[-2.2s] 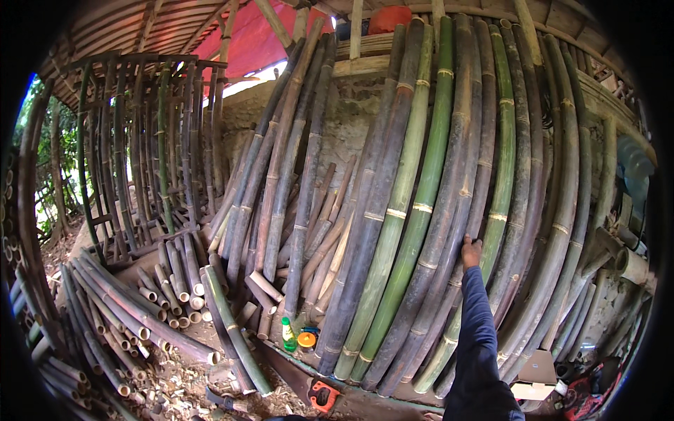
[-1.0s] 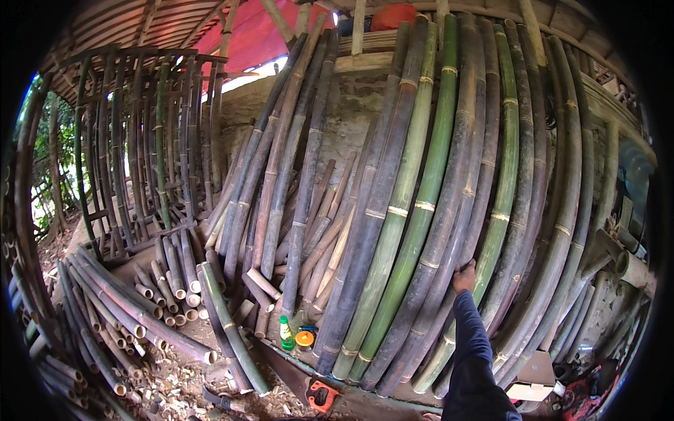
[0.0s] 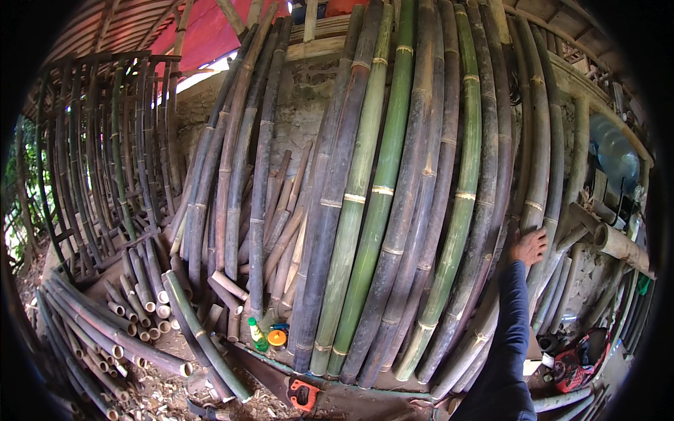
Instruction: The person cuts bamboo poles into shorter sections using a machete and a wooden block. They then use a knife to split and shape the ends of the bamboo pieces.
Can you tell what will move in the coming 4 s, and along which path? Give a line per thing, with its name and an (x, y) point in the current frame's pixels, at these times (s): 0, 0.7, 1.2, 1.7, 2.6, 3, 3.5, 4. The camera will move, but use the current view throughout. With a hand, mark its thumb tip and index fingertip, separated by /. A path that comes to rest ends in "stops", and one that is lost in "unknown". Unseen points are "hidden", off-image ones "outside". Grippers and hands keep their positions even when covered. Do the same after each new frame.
long brown bamboo pole with holes: (535, 210) (532, 231) hidden hidden outside outside outside outside
right hand: (516, 233)/(538, 231) (530, 223)/(549, 215) unknown

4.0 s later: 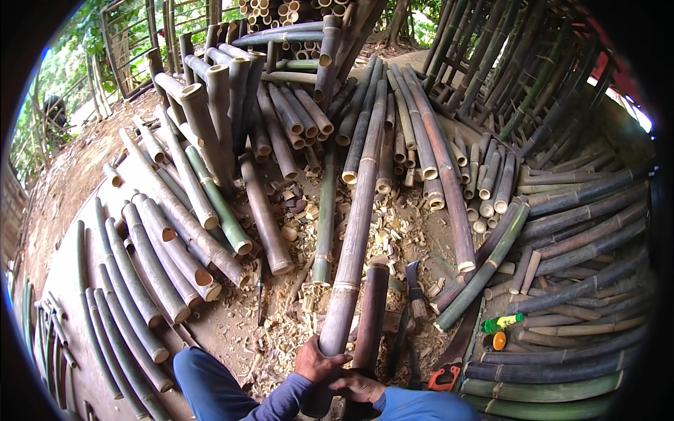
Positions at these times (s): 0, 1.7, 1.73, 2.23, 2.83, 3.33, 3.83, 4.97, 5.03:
long brown bamboo pole with holes: (358, 232) (367, 239) (368, 240) (361, 237) (368, 236) (368, 238) (368, 239) (336, 229) (336, 228)
left hand: (347, 358)/(323, 345) (351, 356)/(349, 344) (351, 355)/(351, 345) (334, 347)/(335, 338) (341, 348)/(335, 337) (354, 350)/(341, 343) (339, 343)/(336, 332) (261, 310)/(306, 313) (257, 309)/(305, 312)
right hand: (330, 385)/(320, 375) (350, 380)/(340, 376) (351, 381)/(338, 378) (339, 376)/(326, 366) (342, 380)/(326, 369) (344, 381)/(332, 368) (344, 382)/(325, 367) (332, 397)/(308, 383) (328, 398)/(306, 384)

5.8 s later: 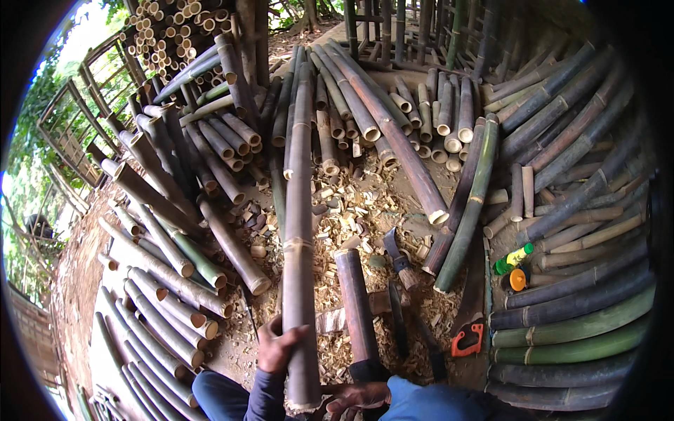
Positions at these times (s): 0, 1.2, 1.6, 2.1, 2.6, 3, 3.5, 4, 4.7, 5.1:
long brown bamboo pole with holes: (298, 229) (308, 117) stops
dark purple-brown bamboo section: (459, 198) (459, 198) (459, 198) (459, 198) (459, 198) (459, 198) (459, 198) (461, 193) (322, 275) (308, 297)
green bamboo section: (475, 204) (475, 204) (475, 204) (475, 204) (475, 204) (485, 208) (477, 216) (486, 215) stops
straight pointed machete knife: (398, 319) (398, 319) (398, 319) (398, 319) (398, 319) (398, 319) (398, 319) (398, 319) (395, 304) (406, 303)
left hand: (304, 328)/(300, 319) (348, 352)/(348, 344) (323, 336)/(357, 327) (347, 353)/(351, 346) (333, 341)/(334, 335) (347, 352)/(346, 346) (333, 342)/(333, 336) (310, 313)/(305, 297) (319, 326)/(309, 292) (329, 329)/(315, 312)
right hand: (328, 410)/(321, 416) (377, 333)/(377, 344) (323, 374)/(312, 341) (399, 331)/(415, 326) (428, 248)/(448, 240) (446, 240)/(476, 235) (459, 244)/(485, 234) (439, 248)/(458, 242) (399, 316)/(415, 306) (399, 324)/(406, 316)

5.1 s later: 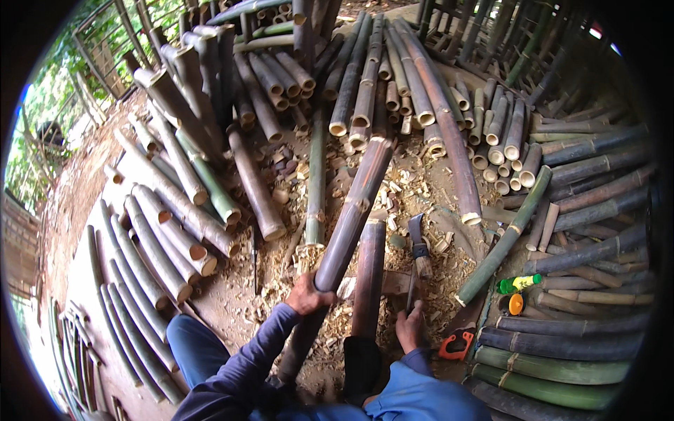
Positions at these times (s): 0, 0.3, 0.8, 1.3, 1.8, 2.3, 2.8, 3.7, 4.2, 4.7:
dark purple-brown bamboo section: (335, 258) (443, 272) (439, 307) (436, 312) (416, 279) (243, 262) (242, 265) (270, 250) (432, 308) (433, 291)
straight pointed machete knife: (412, 292) (410, 285) (407, 273) (402, 279) (386, 291) (403, 281) (390, 272) (380, 273) (406, 278) (402, 265)
left hand: (338, 296)/(325, 276) (438, 309)/(437, 256) (492, 319)/(497, 282) (486, 325)/(491, 285) (436, 299)/(425, 260) (261, 271)/(247, 264) (258, 273)/(246, 267) (294, 268)/(276, 252) (473, 328)/(481, 271) (471, 311)/(478, 270)
right hand: (396, 310)/(405, 304) (393, 323)/(390, 319) (395, 318)/(402, 304) (397, 319)/(400, 309) (399, 310)/(397, 310) (422, 293)/(425, 294) (416, 280)/(419, 275) (411, 282)/(409, 280) (404, 309)/(404, 314) (401, 305)/(406, 305)

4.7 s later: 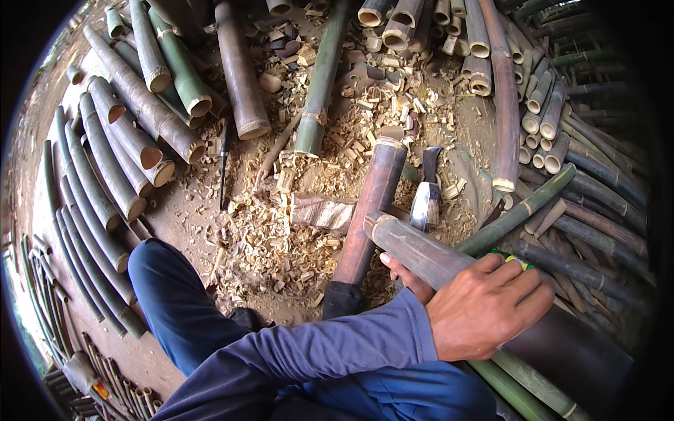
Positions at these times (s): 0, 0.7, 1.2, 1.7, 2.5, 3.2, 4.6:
dark purple-brown bamboo section: (474, 284) (353, 17) (223, 195) stops
straight pointed machete knife: (420, 210) (440, 247) (404, 253) (352, 177) (353, 187) (353, 189) (358, 176)
thick wooden mallet block: hidden hidden hidden hidden (460, 269) (406, 196) (505, 222)
left hand: (507, 327)/(536, 289) (380, 121)/(356, 79) (353, 265)/(358, 230) (332, 183)/(321, 174) (335, 186)/(311, 173) (338, 187)/(314, 173) (328, 167)/(320, 160)
right hand: (400, 251)/(403, 249) (440, 267)/(442, 265) (406, 272)/(403, 251) (395, 343)/(402, 323) (445, 321)/(440, 288) (424, 237)/(444, 202) (491, 257)/(479, 238)

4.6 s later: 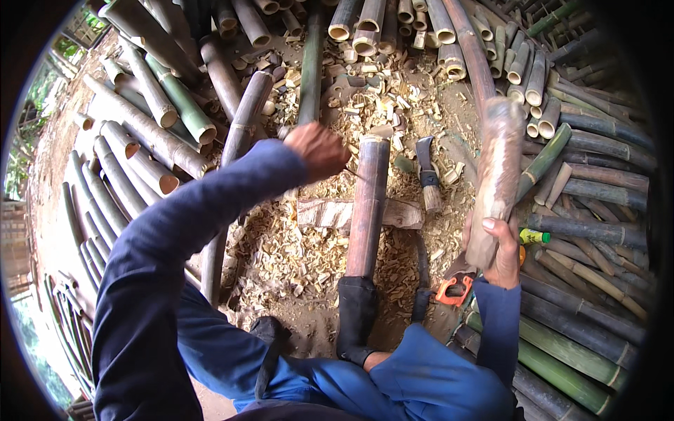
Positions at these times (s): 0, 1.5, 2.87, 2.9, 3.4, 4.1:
straight pointed machete knife: (354, 174) (333, 228) (334, 225) (333, 224) (344, 225) (345, 191)
thick wooden mallet block: (495, 181) (363, 289) (359, 268) (358, 288) (448, 176) (463, 147)
left hand: (325, 169)/(316, 165) (299, 222)/(297, 221) (299, 219)/(300, 216) (301, 220)/(302, 217) (317, 227)/(309, 223) (330, 192)/(303, 187)
right hand: (488, 218)/(476, 204) (410, 263)/(397, 242) (411, 241)/(407, 228) (407, 247)/(402, 237) (449, 243)/(454, 208) (433, 215)/(453, 182)

